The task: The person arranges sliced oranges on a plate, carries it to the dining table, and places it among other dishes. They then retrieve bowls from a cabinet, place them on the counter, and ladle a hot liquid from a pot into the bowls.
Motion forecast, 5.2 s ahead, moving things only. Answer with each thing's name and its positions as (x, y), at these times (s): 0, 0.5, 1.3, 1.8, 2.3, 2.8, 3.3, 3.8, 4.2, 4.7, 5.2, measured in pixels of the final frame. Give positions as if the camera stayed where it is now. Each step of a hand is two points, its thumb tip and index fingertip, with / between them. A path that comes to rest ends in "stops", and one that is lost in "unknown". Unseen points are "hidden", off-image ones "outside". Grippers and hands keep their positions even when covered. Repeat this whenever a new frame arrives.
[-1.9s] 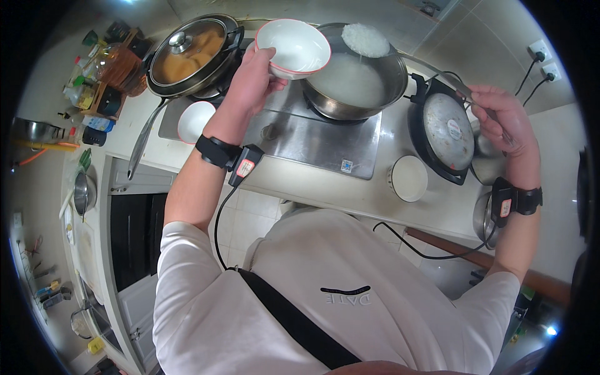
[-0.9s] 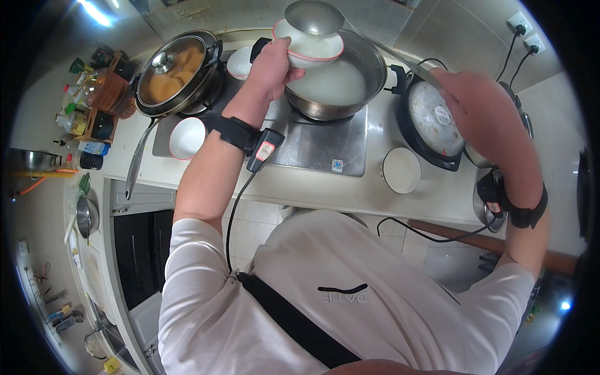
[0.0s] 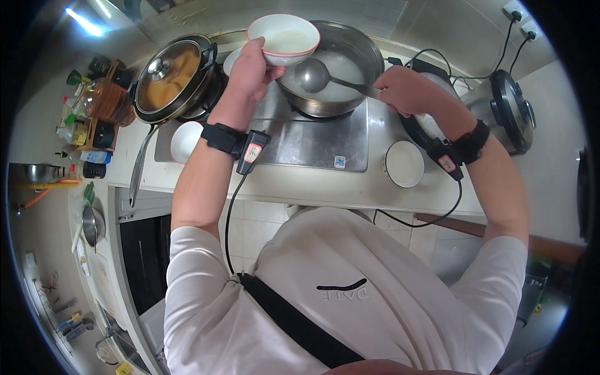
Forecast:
white bowl with red rim: (283, 38) (279, 38) (272, 42) (287, 44) (297, 41) (279, 41) (268, 41) (268, 42) (279, 42) (295, 45) (299, 64)
long metal ladle: (347, 84) (345, 80) (384, 70) (407, 36) (375, 31) (401, 45) (342, 82) (373, 68) (412, 30) (383, 32) (408, 34)
left hand: (261, 41)/(273, 44) (257, 42)/(269, 46) (255, 44)/(265, 48) (272, 41)/(279, 45) (276, 42)/(288, 46) (258, 45)/(271, 48) (246, 47)/(257, 49) (248, 47)/(260, 49) (259, 45)/(272, 49) (272, 45)/(286, 49) (268, 63)/(285, 67)
right hand: (388, 98)/(390, 103) (378, 98)/(381, 103) (439, 89)/(431, 86) (466, 53)/(452, 55) (447, 72)/(434, 53) (444, 69)/(436, 67) (372, 101)/(375, 104) (417, 85)/(412, 85) (472, 54)/(460, 52) (444, 70)/(428, 62) (468, 69)/(450, 63)

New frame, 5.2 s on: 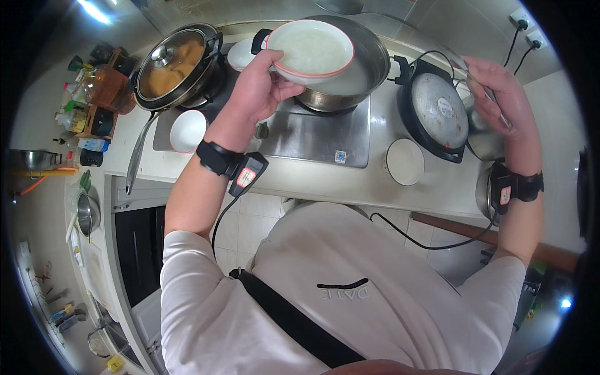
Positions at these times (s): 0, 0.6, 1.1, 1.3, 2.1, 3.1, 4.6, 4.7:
white bowl with red rim: (309, 52) (345, 149) (351, 147) (354, 147) stops
white bowl with red rim: (243, 54) (243, 54) (243, 54) (243, 54) (242, 53) (244, 76) (313, 36) (314, 34)
long metal ladle: (417, 31) (393, 71) (385, 73) (376, 72) (352, 64) (356, 75) (398, 36) (388, 34)
left hand: (276, 51)/(292, 57) (319, 150)/(329, 142) (331, 153)/(336, 141) (334, 151)/(340, 139) (243, 69)/(245, 72) (239, 95)/(247, 89) (301, 34)/(305, 35) (300, 35)/(305, 36)
right hand: (474, 67)/(456, 61) (432, 93)/(424, 89) (420, 98)/(412, 98) (416, 94)/(409, 96) (383, 81)/(383, 82) (408, 93)/(399, 93) (451, 61)/(439, 57) (447, 74)/(435, 65)

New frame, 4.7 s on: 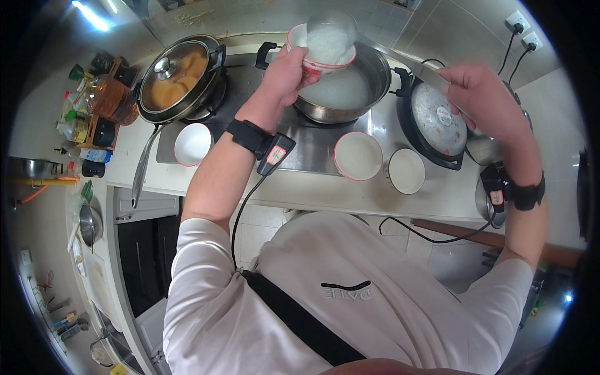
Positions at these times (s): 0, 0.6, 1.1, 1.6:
white bowl with red rim: (321, 52) (301, 45) (296, 41) (294, 39)
long metal ladle: (394, 53) (411, 53) (360, 86) (366, 100)
left hand: (306, 50)/(310, 51) (281, 48)/(288, 50) (272, 45)/(281, 51) (270, 45)/(279, 47)
right hand: (449, 93)/(437, 83) (455, 81)/(445, 78) (394, 104)/(397, 112) (401, 116)/(393, 117)

